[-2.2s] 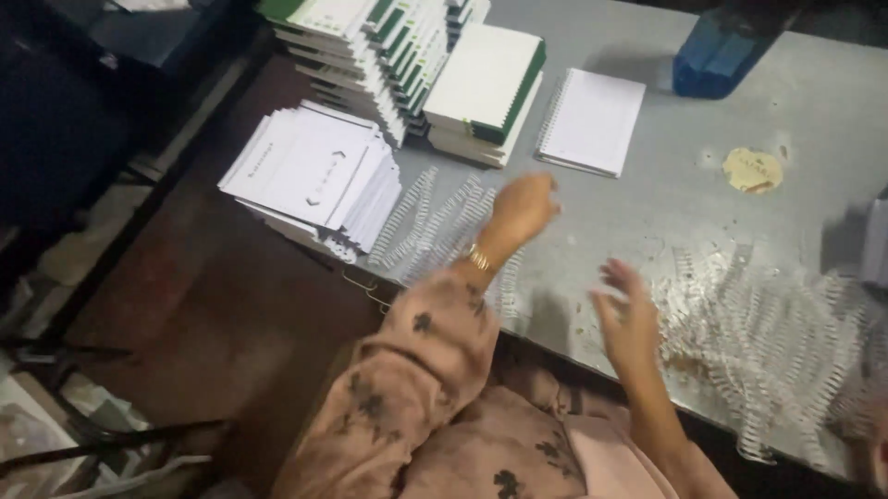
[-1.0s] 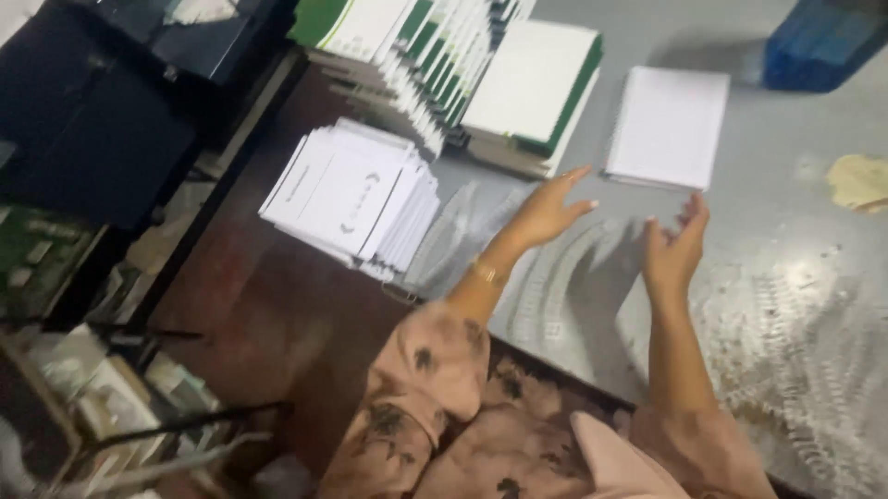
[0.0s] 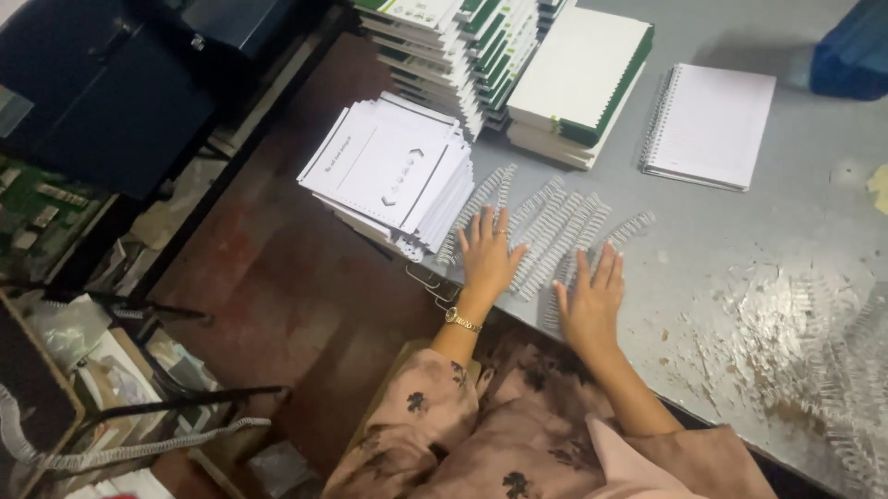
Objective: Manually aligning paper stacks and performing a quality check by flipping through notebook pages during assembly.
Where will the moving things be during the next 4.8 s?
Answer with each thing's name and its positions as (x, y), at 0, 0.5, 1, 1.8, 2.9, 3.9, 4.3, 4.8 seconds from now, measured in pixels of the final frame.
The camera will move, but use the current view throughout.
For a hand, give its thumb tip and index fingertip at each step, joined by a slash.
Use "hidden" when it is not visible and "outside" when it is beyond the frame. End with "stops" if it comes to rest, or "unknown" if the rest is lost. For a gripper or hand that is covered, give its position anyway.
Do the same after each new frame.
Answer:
short stack of white covers with green edge: (579, 86) (579, 86) (579, 86) (593, 58) (610, 30) (605, 50) (605, 63) (608, 68)
left hand: (527, 245)/(505, 207) (512, 214)/(506, 187) (527, 162)/(525, 160) (538, 114)/(548, 129) (545, 99)/(539, 104) (542, 104)/(541, 116) (540, 83)/(534, 109) (549, 66)/(537, 113)
right hand: (557, 283)/(582, 253) (575, 245)/(607, 217) (605, 182)/(622, 159) (594, 147)/(600, 134) (615, 126)/(647, 101) (626, 130)/(652, 115) (629, 146)/(636, 136) (658, 118)/(642, 143)

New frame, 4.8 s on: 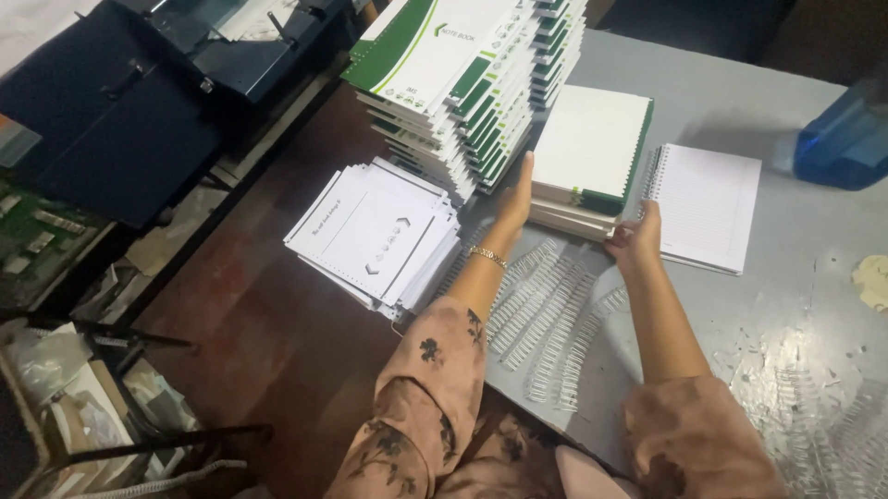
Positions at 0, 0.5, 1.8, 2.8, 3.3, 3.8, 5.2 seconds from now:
short stack of white covers with green edge: (590, 157) (592, 158) (702, 339) (715, 429) (729, 431) (852, 405) outside
left hand: (532, 150)/(524, 185) (531, 149)/(524, 185) (632, 370)/(644, 322) outside/(649, 352) (653, 486)/(657, 346) (788, 414)/(755, 354) outside/(862, 285)
right hand: (642, 197)/(628, 215) (649, 192)/(646, 207) (713, 439)/(800, 351) (688, 467)/(706, 453) (671, 471)/(711, 435) (813, 434)/(821, 436) outside

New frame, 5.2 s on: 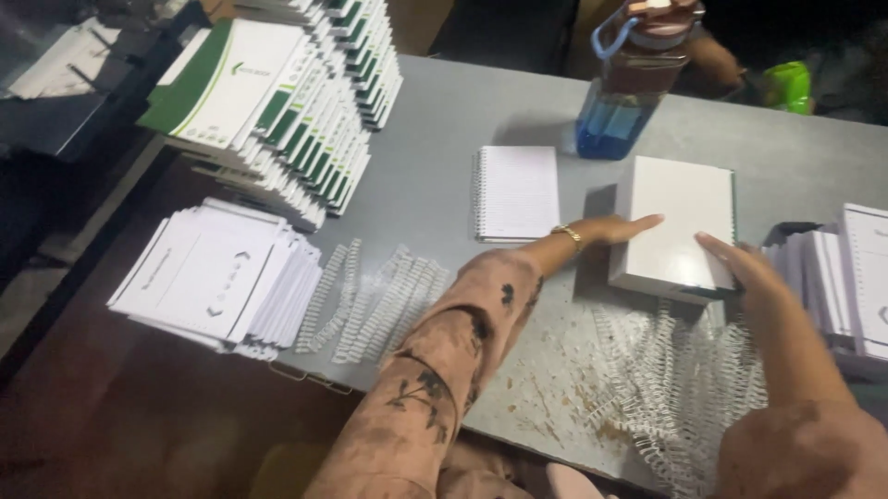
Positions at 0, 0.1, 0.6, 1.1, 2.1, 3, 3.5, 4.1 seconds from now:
white spiral notebook: (518, 193) (518, 193) (527, 184) (519, 184) (509, 368) (485, 359) stops
short stack of white covers with green edge: (674, 226) (675, 226) (643, 233) stops
small bunch of wire binding coils: (382, 305) (382, 305) (382, 305) (382, 305) (407, 292) (456, 232) (463, 173) (470, 181)
left hand: (664, 214)/(642, 224) (663, 207)/(653, 214) (501, 178)/(484, 178) (509, 183)/(505, 185) (362, 334)/(344, 296) (414, 256)/(401, 234) (409, 181)/(402, 166) (421, 182)/(410, 163)
right hand: (695, 239)/(729, 249) (695, 237)/(722, 253) (573, 205)/(586, 191) (570, 206)/(588, 204) (536, 395)/(575, 371) (441, 311)/(448, 280) (462, 225)/(461, 197) (450, 260)/(471, 218)

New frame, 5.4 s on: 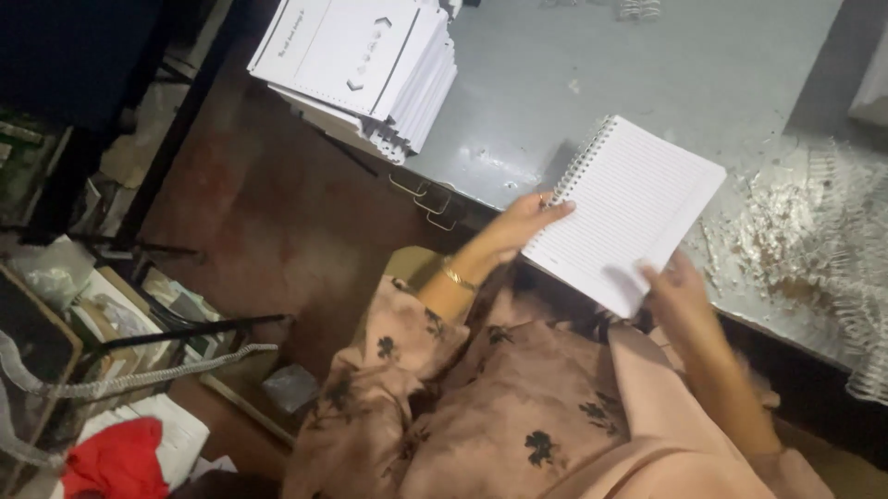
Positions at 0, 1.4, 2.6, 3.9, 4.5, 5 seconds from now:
white spiral notebook: (624, 215) (623, 244) (629, 255) (642, 265) (644, 269) (639, 256)
left hand: (572, 209)/(579, 209) (565, 278)/(554, 264) (581, 274)/(570, 265) (562, 257)/(566, 258) (546, 250)/(547, 249) (577, 289)/(575, 276)
right hand: (637, 261)/(656, 236) (661, 277)/(691, 270) (636, 289)/(644, 307) (670, 314)/(666, 302) (675, 312)/(666, 310) (672, 298)/(659, 303)

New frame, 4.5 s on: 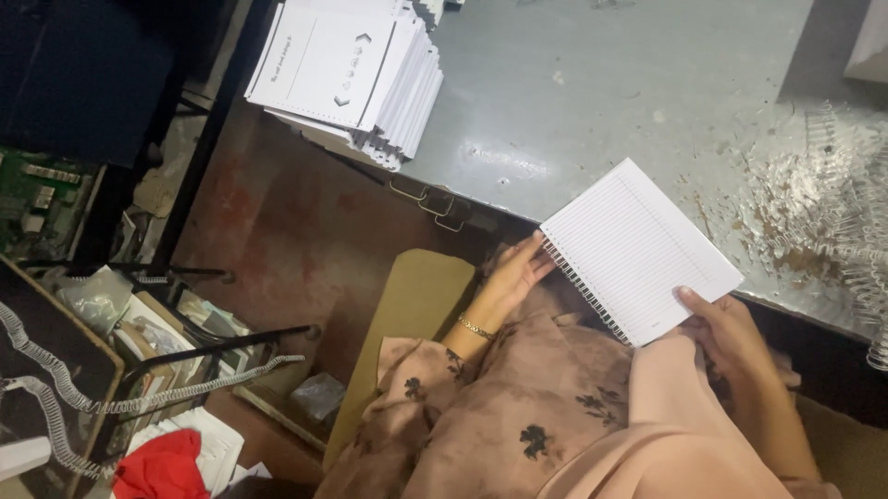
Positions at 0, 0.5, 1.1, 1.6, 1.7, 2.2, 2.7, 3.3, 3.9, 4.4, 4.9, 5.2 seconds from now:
white spiral notebook: (640, 252) (633, 241) (629, 231) (633, 234) (637, 231) (607, 281) (631, 257) (647, 271) (664, 259) (666, 255) (666, 254) (645, 266)
left hand: (543, 242)/(544, 241) (577, 278)/(576, 266) (598, 300)/(593, 291) (587, 309)/(586, 289) (547, 270)/(567, 278) (530, 259)/(547, 237) (571, 267)/(574, 254) (575, 272)/(561, 246) (580, 274)/(565, 236) (573, 271)/(565, 246) (576, 272)/(567, 250) (584, 208)/(589, 198)
right hand: (681, 295)/(673, 293) (675, 281)/(664, 287) (648, 289)/(654, 282) (654, 299)/(664, 289) (657, 304)/(671, 290) (679, 265)/(661, 246) (648, 281)/(663, 256) (661, 301)/(685, 265) (675, 297)/(705, 269) (668, 298)/(709, 267) (675, 290)/(700, 261) (664, 297)/(681, 264)

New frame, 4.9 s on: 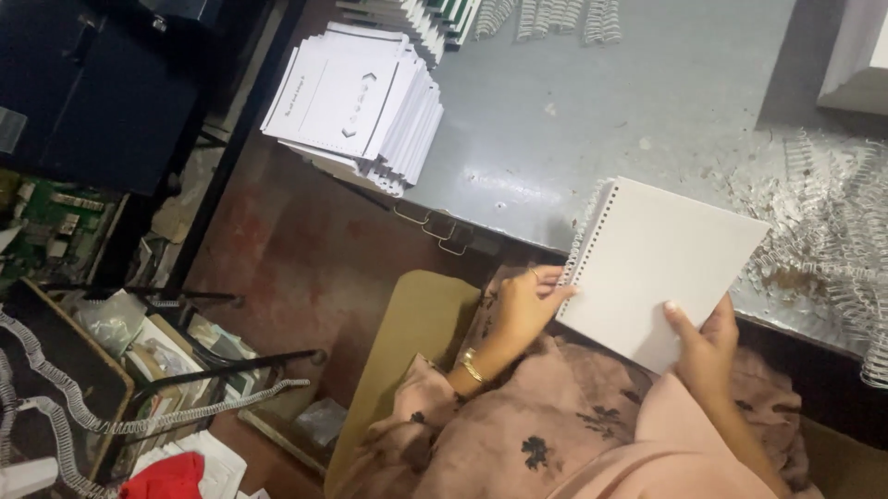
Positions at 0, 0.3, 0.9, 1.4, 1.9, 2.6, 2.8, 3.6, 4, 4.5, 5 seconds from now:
white spiral notebook: (660, 273) (640, 285) (633, 296) (633, 288) (644, 278) (624, 275) (636, 271) (645, 257) (646, 264) stops
left hand: (574, 291)/(565, 270) (579, 229)/(584, 220) (564, 230)/(561, 220) (564, 234)/(557, 218) (563, 227)/(557, 217) (513, 216)/(519, 202) (510, 207)/(527, 204) (568, 266)/(569, 240) (559, 291)/(564, 278) (561, 282)/(575, 274) (567, 270)/(564, 271)
right hand: (671, 309)/(694, 281) (660, 316)/(676, 284) (650, 326)/(671, 293) (648, 333)/(671, 315) (664, 328)/(686, 301) (643, 334)/(625, 316) (639, 315)/(626, 312) (695, 283)/(674, 267) (665, 297)/(683, 258) (664, 294)/(675, 264) (662, 299)/(683, 261)

